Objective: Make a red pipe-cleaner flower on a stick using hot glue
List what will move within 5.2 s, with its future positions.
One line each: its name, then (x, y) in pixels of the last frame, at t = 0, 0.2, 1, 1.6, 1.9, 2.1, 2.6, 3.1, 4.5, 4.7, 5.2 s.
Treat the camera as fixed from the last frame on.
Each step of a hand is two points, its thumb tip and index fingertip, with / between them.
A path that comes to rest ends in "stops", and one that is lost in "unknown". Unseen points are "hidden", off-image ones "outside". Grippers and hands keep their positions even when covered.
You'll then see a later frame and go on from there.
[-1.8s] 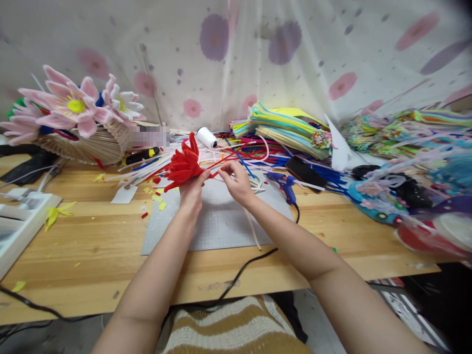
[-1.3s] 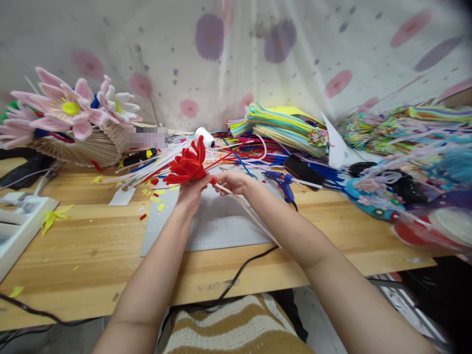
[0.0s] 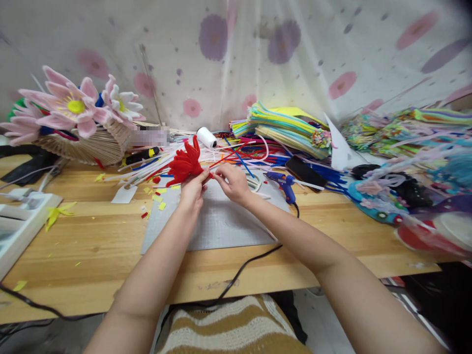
red pipe-cleaner flower with pale stems: (188, 164) (190, 163) (187, 168) (188, 168) (188, 164) (191, 159) (184, 161) (182, 164) (177, 174) stops
blue hot glue gun: (284, 182) (284, 182) (284, 182) (284, 182) (284, 182) (284, 182) (284, 182) (284, 182) (284, 179) (297, 174) (232, 180)
left hand: (212, 168)/(205, 170) (213, 170)/(206, 171) (208, 168)/(211, 170) (210, 180)/(207, 175) (212, 176)/(210, 174) (213, 173)/(210, 172) (208, 168)/(203, 172) (208, 168)/(204, 170) (198, 181)/(195, 178) stops
right hand: (214, 175)/(215, 177) (216, 171)/(219, 175) (215, 172)/(218, 173) (213, 183)/(216, 184) (215, 187)/(213, 188) (213, 187)/(214, 187) (212, 185)/(211, 181) (216, 172)/(216, 174) (275, 185)/(281, 184) (285, 174)/(287, 178) (227, 187)/(228, 186)

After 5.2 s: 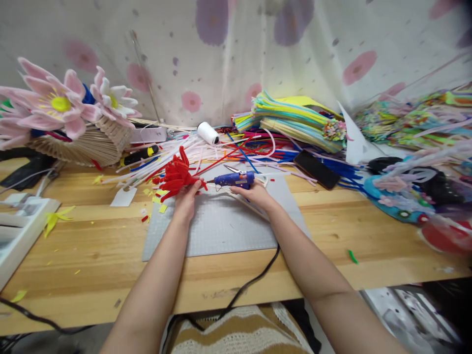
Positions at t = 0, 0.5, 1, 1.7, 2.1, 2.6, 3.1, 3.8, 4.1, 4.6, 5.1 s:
blue hot glue gun: (237, 180) (235, 182) (235, 183) (236, 184) (238, 182) (236, 183) (236, 182) (286, 170) (305, 175) (294, 179) (293, 181)
right hand: (231, 188)/(232, 186) (228, 190)/(228, 185) (228, 190)/(227, 185) (230, 193)/(227, 186) (231, 192)/(229, 185) (229, 193)/(227, 186) (229, 191)/(227, 184) (275, 176)/(274, 181) (293, 177)/(297, 178) (289, 189)/(306, 189) (214, 193)/(219, 181)

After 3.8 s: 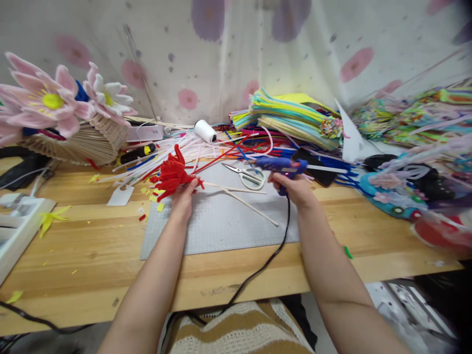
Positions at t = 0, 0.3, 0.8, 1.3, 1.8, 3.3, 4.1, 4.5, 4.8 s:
red pipe-cleaner flower with pale stems: (173, 174) (170, 174) (170, 175) (173, 174) (177, 177) (182, 177) (179, 176) (178, 176) (185, 175)
blue hot glue gun: (282, 167) (302, 173) (291, 176) stops
left hand: (197, 179)/(194, 176) (196, 178)/(193, 176) (196, 178)/(193, 175) (200, 179)/(196, 175) (201, 181)/(198, 178) (205, 182)/(200, 178) (203, 180)/(199, 177) (203, 181)/(198, 178) (208, 186)/(204, 182)
right hand: (272, 174)/(272, 179) (290, 175)/(295, 176) (287, 186)/(303, 186) (211, 191)/(216, 179) (209, 183)/(219, 177) (209, 192)/(211, 180) (207, 187)/(210, 174) (204, 183)/(213, 174) (212, 191)/(211, 184)

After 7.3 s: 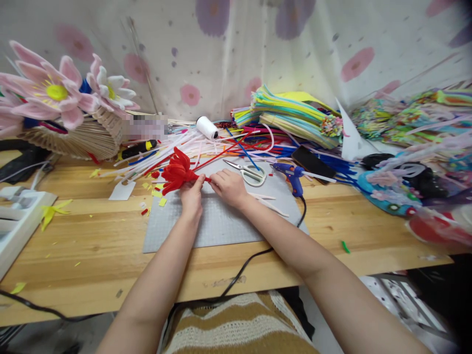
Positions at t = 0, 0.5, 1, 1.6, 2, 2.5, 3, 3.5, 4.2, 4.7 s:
red pipe-cleaner flower with pale stems: (179, 171) (179, 170) (173, 170) (180, 173) (176, 162) (162, 170) (160, 173) (155, 174) (169, 179) (165, 172)
blue hot glue gun: (291, 173) (291, 173) (291, 173) (291, 173) (291, 173) (291, 173) (291, 173) (274, 170) (247, 165) (232, 173)
left hand: (204, 174)/(199, 178) (204, 174)/(198, 176) (199, 173)/(194, 175) (205, 179)/(201, 175) (200, 174)/(198, 169) (189, 180)/(186, 180) (194, 184)/(187, 181) (186, 181)/(184, 182) (198, 186)/(196, 184) (192, 179)/(190, 181)
right hand: (211, 181)/(211, 182) (206, 180)/(209, 184) (201, 179)/(205, 181) (217, 169)/(218, 174) (207, 180)/(213, 173) (229, 174)/(235, 184) (287, 192)/(296, 197) unknown

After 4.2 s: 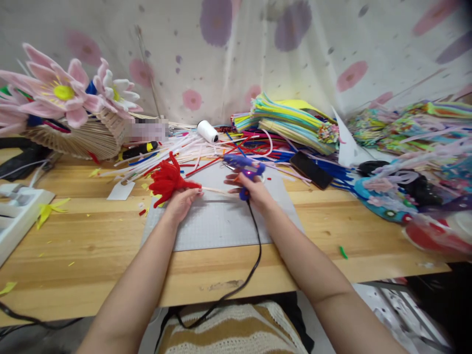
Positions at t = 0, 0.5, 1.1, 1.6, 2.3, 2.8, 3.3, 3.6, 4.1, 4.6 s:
red pipe-cleaner flower with pale stems: (170, 180) (165, 173) (165, 174) (164, 174) (169, 171) stops
blue hot glue gun: (246, 167) (232, 175) (225, 181) (226, 180) (218, 175) stops
left hand: (198, 187)/(195, 185) (191, 181)/(190, 182) (188, 184)/(186, 186) stops
right hand: (241, 174)/(236, 173) (225, 182)/(225, 189) (220, 188)/(223, 194) (220, 187)/(223, 194) (214, 185)/(223, 191) stops

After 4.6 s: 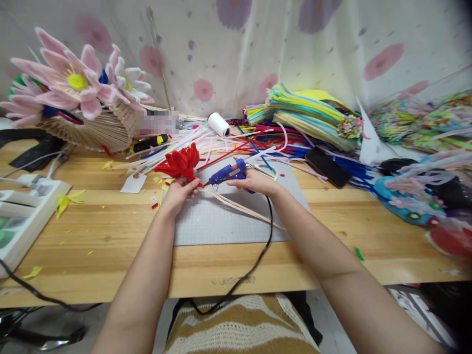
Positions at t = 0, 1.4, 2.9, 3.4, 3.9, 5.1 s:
red pipe-cleaner flower with pale stems: (181, 163) (180, 164) (179, 171) (178, 171) (177, 170) (170, 162)
blue hot glue gun: (230, 172) (230, 172) (234, 171) (237, 171) (251, 166) (305, 174)
right hand: (227, 183)/(233, 184) (227, 183)/(233, 184) (231, 183)/(239, 185) (233, 183)/(239, 184) (247, 178)/(251, 183) (282, 197)/(292, 200)

